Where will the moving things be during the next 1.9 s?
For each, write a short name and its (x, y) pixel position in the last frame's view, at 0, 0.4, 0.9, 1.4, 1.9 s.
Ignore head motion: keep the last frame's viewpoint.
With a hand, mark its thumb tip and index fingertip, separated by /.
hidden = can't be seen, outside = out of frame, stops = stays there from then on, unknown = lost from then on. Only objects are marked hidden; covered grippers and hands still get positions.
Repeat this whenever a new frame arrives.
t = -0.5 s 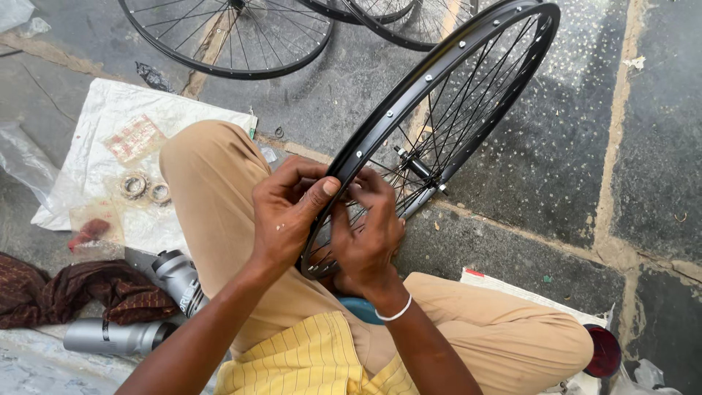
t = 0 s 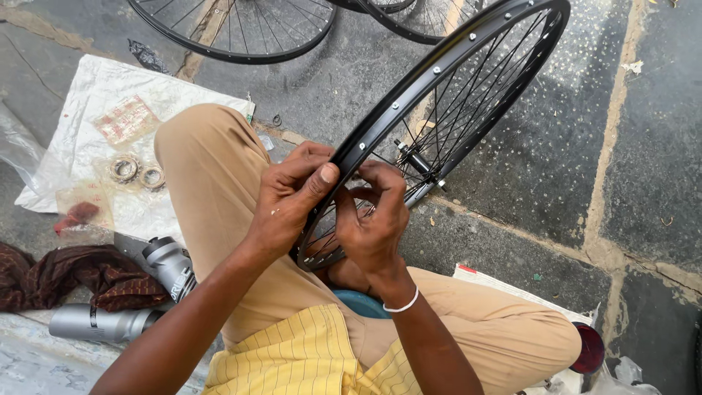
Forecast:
black spoked bicycle wheel: (423, 148) (421, 148) (413, 137) stops
left hand: (335, 176)/(346, 166) (320, 169)/(332, 164) (264, 217)/(269, 207) outside outside
right hand: (338, 185)/(357, 174) (335, 191)/(350, 176) (437, 222)/(442, 227) (425, 239)/(436, 240) (451, 212)/(456, 215)

